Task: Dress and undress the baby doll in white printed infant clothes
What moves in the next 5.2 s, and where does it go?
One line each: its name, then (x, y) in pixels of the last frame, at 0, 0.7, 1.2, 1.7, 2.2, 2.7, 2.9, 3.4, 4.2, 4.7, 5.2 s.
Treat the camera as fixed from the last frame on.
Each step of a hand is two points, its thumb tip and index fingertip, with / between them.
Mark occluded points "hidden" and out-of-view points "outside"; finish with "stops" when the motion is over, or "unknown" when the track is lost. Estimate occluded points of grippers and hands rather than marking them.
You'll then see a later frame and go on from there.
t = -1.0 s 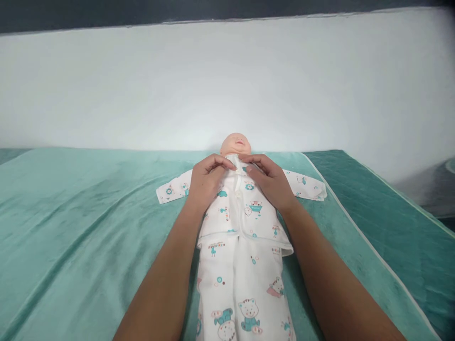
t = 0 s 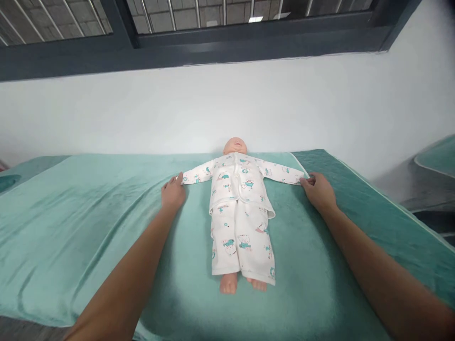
left hand: (179, 186)/(182, 174) (174, 181)/(174, 170) (178, 186)/(182, 173) (180, 198)/(181, 182) (205, 220)/(215, 200) (200, 218)/(209, 212) (199, 217)/(208, 211) (198, 213)/(207, 211) (197, 208)/(206, 208) stops
right hand: (301, 179)/(307, 174) (306, 177)/(305, 173) (303, 178)/(302, 173) (279, 196)/(277, 186) (272, 221)/(266, 209) (245, 205)/(239, 189) (239, 208)/(228, 200) (244, 280)/(237, 270) (245, 284)/(235, 285) (263, 288)/(264, 287) (242, 285)/(238, 277)

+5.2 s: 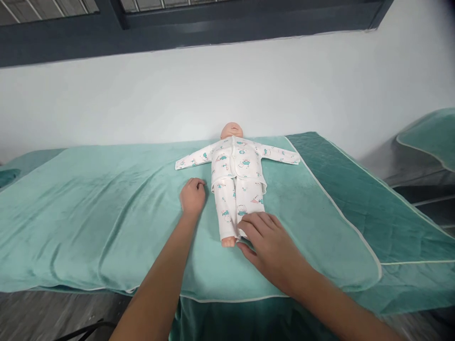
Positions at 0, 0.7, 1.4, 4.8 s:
left hand: (198, 186)/(205, 186) (197, 186)/(205, 186) (198, 186)/(204, 186) (230, 223)/(219, 202)
right hand: (241, 240)/(238, 234) (239, 241)/(229, 243) (264, 184)/(262, 185) unknown

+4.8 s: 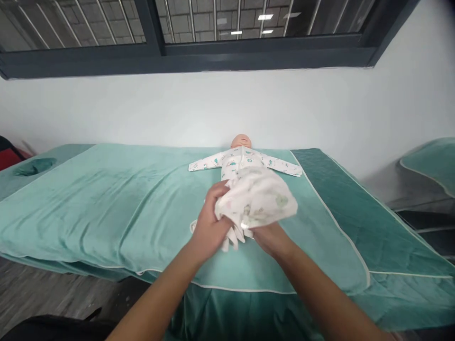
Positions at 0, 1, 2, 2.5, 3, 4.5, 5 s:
bundle of cream infant clothes: (255, 202) (298, 193) (302, 186) stops
left hand: (238, 210)/(231, 194) (220, 205)/(220, 197) (240, 146)/(246, 146) (240, 146)/(246, 145) (239, 147)/(247, 146) (238, 148)/(242, 148) (238, 153)/(242, 152)

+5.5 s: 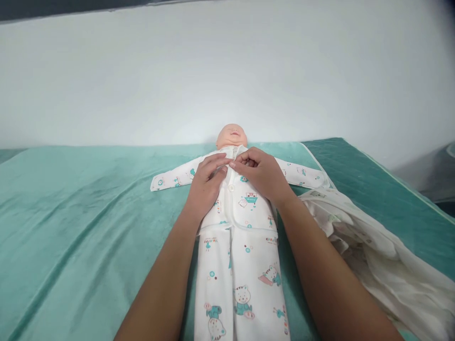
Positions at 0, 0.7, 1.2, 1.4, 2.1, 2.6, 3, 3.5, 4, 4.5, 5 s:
left hand: (225, 169)/(235, 163) (225, 168)/(236, 164) (228, 170)/(235, 169) (232, 182)/(237, 189) (233, 189)/(230, 191) (233, 190)/(229, 191) (232, 190)/(228, 192) (232, 191)/(227, 192) (232, 190)/(229, 192) (234, 184)/(231, 189) (231, 169)/(227, 169)
right hand: (232, 163)/(236, 169) (235, 162)/(233, 161) (243, 154)/(240, 163) (241, 154)/(241, 167) (229, 172)/(227, 182) (238, 192)/(224, 181) (235, 192)/(226, 182) (236, 192)/(228, 182) (233, 192)/(227, 182) (243, 159)/(244, 168) (250, 166)/(245, 151)

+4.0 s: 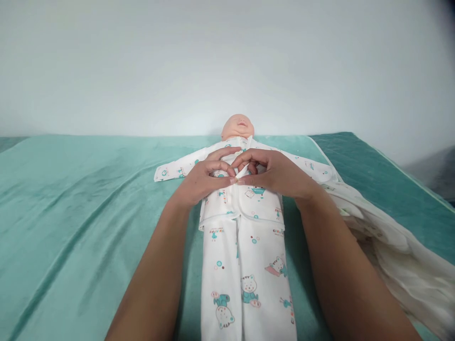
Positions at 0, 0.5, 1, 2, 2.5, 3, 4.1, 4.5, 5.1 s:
baby doll: (241, 199) (241, 199) (241, 199) (241, 199) (241, 199) (241, 199) (241, 199) (241, 196) (259, 197)
white printed baby shirt: (240, 187) (242, 185) (244, 182) (243, 182) (244, 179) (243, 180) (201, 193) (204, 191) (210, 190)
left hand: (240, 179)/(236, 182) (242, 174)/(238, 179) (238, 159)/(234, 159) (211, 155)/(215, 149) (197, 156)/(200, 151) (201, 157)/(212, 148) (194, 157)/(196, 148) (189, 155)/(193, 153) (184, 168)/(191, 160)
right hand: (240, 182)/(235, 172) (253, 147)/(253, 157) (258, 157)/(253, 141) (266, 161)/(253, 145) (289, 160)/(284, 143) (269, 156)/(255, 147) (205, 161)/(205, 163) (208, 163)/(204, 158) (227, 149)/(219, 147)

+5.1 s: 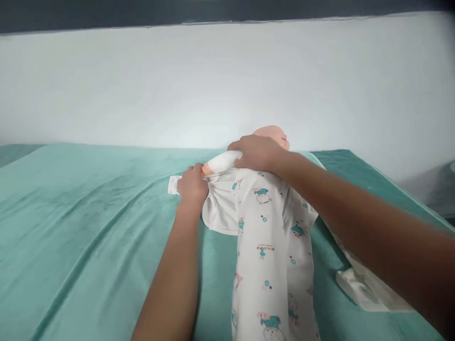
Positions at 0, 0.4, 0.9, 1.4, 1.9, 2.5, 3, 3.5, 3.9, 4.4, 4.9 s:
baby doll: (272, 208) (261, 209) (253, 206) (253, 206) (253, 205) (243, 206) (245, 206) (236, 202) (237, 206) (247, 203) (249, 205)
white printed baby shirt: (222, 201) (216, 205) (212, 203) (297, 205) (299, 207) (294, 200) (299, 202) (293, 198) (295, 200) (293, 201) (301, 203)
white printed baby pants: (274, 258) (274, 258) (274, 258) (274, 258) (274, 258) (274, 258) (274, 258) (274, 258) (274, 258) (274, 258) (258, 248)
left hand: (198, 180)/(204, 172) (213, 178)/(213, 169) (199, 175)/(202, 171) (213, 173)/(216, 159) (281, 174)/(283, 176) (268, 169)/(271, 166) (281, 175)/(283, 173) (265, 162)/(270, 159) (273, 169)/(278, 168) (268, 163)/(265, 160) (239, 162)/(233, 160)
right hand: (241, 163)/(234, 161) (222, 172)/(215, 167) (284, 185)/(275, 169) (290, 177)/(286, 164) (291, 177)/(285, 164) (297, 175)/(291, 164) (299, 174)/(291, 165) (309, 175)/(303, 165) (312, 167)/(308, 160) (296, 170)/(289, 165) (268, 172)/(259, 164)

